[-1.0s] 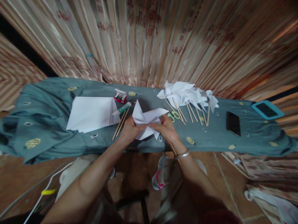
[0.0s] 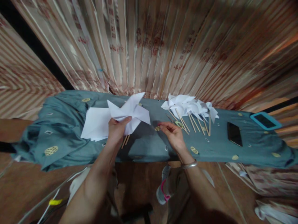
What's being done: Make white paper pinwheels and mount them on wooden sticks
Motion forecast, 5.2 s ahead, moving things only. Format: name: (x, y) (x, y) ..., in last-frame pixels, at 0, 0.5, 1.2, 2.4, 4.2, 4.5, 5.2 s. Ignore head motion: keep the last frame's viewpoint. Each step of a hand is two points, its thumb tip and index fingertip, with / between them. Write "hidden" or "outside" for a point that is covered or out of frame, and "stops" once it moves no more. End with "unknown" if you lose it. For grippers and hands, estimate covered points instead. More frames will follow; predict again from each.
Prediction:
white paper pinwheel: (131, 115) (99, 112) (106, 115) (144, 124) (146, 128) (148, 129) (152, 130)
left hand: (133, 117)/(129, 116) (103, 113)/(96, 112) (108, 116)/(104, 114) (144, 125)/(141, 122) (145, 130)/(143, 122) unknown
right hand: (159, 125)/(159, 124) (144, 117)/(141, 116) (140, 117)/(141, 118) (162, 134)/(163, 132) (160, 136)/(156, 134) (159, 135)/(156, 134) (162, 137)/(161, 136)

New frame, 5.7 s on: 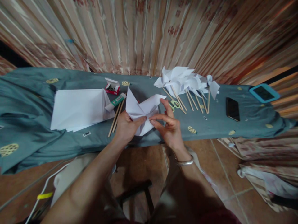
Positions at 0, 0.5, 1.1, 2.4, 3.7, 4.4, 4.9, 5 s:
white paper pinwheel: (146, 116) (146, 116) (146, 117) (146, 118) (144, 122) stops
small metal thumbtack: (149, 118) (148, 119) (148, 119) (148, 119) (146, 124) stops
left hand: (148, 117)/(141, 107) (149, 118)/(143, 108) (148, 118)/(142, 109) (147, 118)/(142, 108) (145, 126)/(142, 123) (146, 126)/(143, 123) (144, 125)/(142, 122) (144, 125)/(142, 122)
right hand: (151, 120)/(149, 120) (150, 121)/(149, 120) (150, 121)/(149, 120) (149, 121)/(150, 121) (146, 125)/(163, 98) (147, 125)/(164, 100) (146, 123)/(161, 101) (146, 123)/(161, 102)

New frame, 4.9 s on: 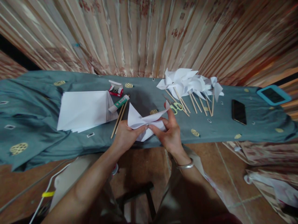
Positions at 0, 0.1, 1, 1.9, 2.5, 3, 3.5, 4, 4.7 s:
right hand: (149, 125)/(164, 104) (149, 125)/(164, 104) (148, 124)/(159, 107) (148, 125)/(156, 109) (147, 125)/(154, 110) stops

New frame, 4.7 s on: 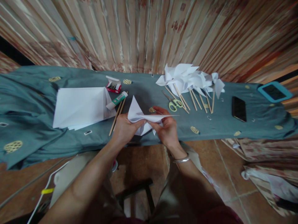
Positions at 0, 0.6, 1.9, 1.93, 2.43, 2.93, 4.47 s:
white paper pinwheel: (146, 119) (145, 123) (158, 115) (158, 115) (152, 128) (165, 130) (160, 129)
wooden stick: (121, 110) (121, 110) (123, 102) (123, 102) (140, 105) (162, 118) (168, 122)
left hand: (145, 121)/(142, 117) (147, 124)/(145, 120) (119, 113)/(126, 104) (120, 113)/(126, 104) (140, 111)/(143, 109) (156, 124)/(154, 122) (156, 131)/(153, 131)
right hand: (148, 120)/(152, 109) (146, 124)/(151, 111) (161, 116)/(164, 107) (161, 116)/(164, 107) (157, 130)/(157, 117) (175, 135)/(178, 114) (169, 131)/(170, 115)

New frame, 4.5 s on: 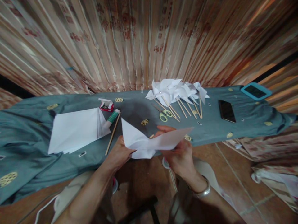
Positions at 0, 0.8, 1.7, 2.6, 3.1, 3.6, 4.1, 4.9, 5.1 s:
white paper pinwheel: (149, 143) (145, 138) (143, 137) (141, 140) (142, 142) (147, 140) (143, 140) (143, 138) (149, 136)
left hand: (146, 146)/(143, 146) (146, 147)/(144, 143) (131, 135)/(138, 142) (142, 142)/(140, 141) (144, 146)/(142, 144) (141, 149)/(141, 154) (135, 151)/(139, 154) (137, 150)/(140, 154) (140, 153)/(139, 166)
right hand: (157, 145)/(156, 129) (147, 140)/(146, 135) (144, 139)/(145, 134) (141, 144)/(143, 137) (142, 143)/(142, 138) (149, 143)/(149, 138) (142, 143)/(143, 139) (144, 139)/(144, 135) (149, 137)/(148, 134)

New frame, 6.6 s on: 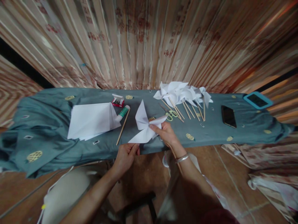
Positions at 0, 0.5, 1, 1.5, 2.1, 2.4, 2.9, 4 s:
white paper pinwheel: (149, 126) (148, 122) (146, 118) (140, 105) (135, 99) (137, 99) (143, 94) (152, 99)
wooden stick: hidden hidden (134, 150) (135, 135) (134, 130) (134, 125) (140, 121) (145, 126)
small metal thumbtack: (149, 126) (149, 122) (146, 118) (140, 105) (135, 99) (137, 99) (143, 94) (152, 99)
left hand: (140, 143)/(138, 156) (143, 139)/(145, 144) (144, 135)/(146, 137) (141, 125)/(144, 126) (138, 121)/(140, 121) (138, 120)/(141, 120) (142, 127)/(140, 124) (147, 130)/(145, 127)
right hand: (149, 125)/(149, 124) (149, 122)/(148, 120) (156, 118)/(156, 112) (156, 118)/(156, 114) (134, 143)/(136, 143) (128, 146)/(131, 148) (134, 139)/(136, 141) (154, 120)/(153, 125)

